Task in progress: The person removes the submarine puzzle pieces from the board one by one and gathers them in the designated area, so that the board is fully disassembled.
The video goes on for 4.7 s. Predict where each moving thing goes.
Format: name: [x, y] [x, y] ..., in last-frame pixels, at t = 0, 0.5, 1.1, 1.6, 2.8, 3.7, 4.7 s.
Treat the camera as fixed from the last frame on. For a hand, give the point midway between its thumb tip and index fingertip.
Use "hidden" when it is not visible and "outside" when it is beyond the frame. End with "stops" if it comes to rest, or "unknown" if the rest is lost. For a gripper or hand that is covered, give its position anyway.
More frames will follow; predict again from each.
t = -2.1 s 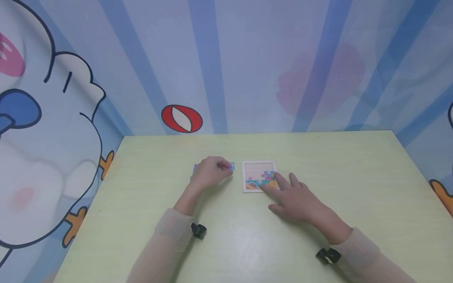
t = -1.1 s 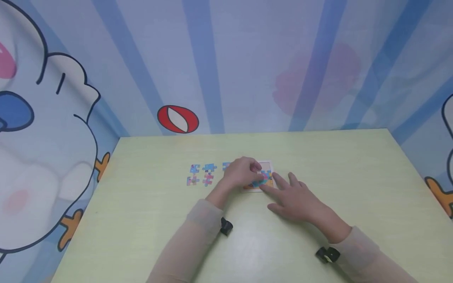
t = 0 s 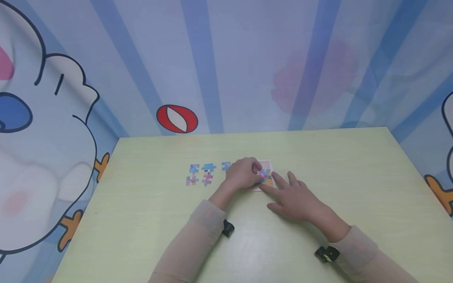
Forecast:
pink and blue puzzle piece: [265, 174] [266, 173] [264, 173] [250, 172] [225, 179] [227, 179] hidden
left hand: [259, 172] [258, 170] [258, 169] [242, 167] [220, 174] [224, 172] [244, 179]

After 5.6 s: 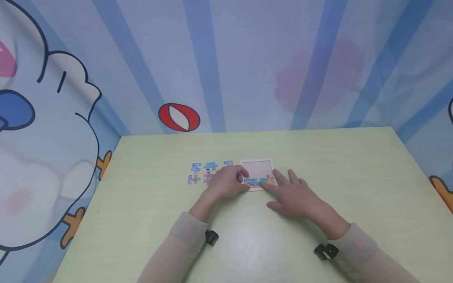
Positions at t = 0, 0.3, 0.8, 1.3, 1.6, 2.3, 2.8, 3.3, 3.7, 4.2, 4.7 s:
blue and orange corner puzzle piece: [251, 182] [250, 183] [250, 183] [250, 182] [250, 183] [221, 184] [198, 190] [192, 193] [191, 193] hidden hidden
left hand: [246, 179] [246, 179] [246, 179] [245, 177] [246, 175] [219, 176] [198, 180] [191, 184] [190, 184] [201, 179] [226, 176]

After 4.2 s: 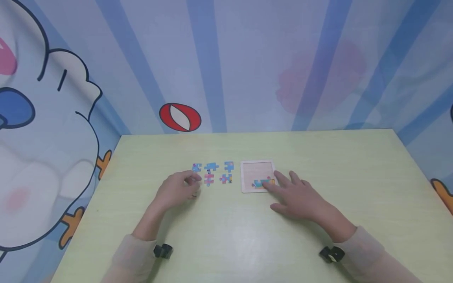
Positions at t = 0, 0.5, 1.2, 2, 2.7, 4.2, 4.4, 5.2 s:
teal puzzle piece with orange edge: [258, 184] [258, 184] [258, 184] [260, 184] [261, 184] [218, 191] [214, 192] [207, 192]
left hand: [202, 179] [227, 176] [252, 181] [253, 183] [252, 179] [214, 183] [210, 184] [202, 186]

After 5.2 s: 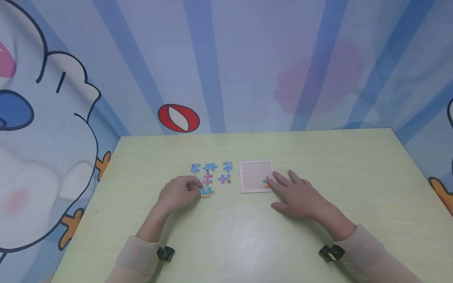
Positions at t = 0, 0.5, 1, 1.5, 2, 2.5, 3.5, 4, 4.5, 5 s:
yellow-orange corner puzzle piece: [268, 183] [268, 183] [268, 183] [268, 183] [268, 183] [269, 184] [269, 184] [257, 184] [236, 185] [223, 191]
left hand: [201, 186] [201, 186] [208, 183] [232, 178] [256, 177] [263, 179] [263, 176] [252, 175] [233, 176] [223, 182]

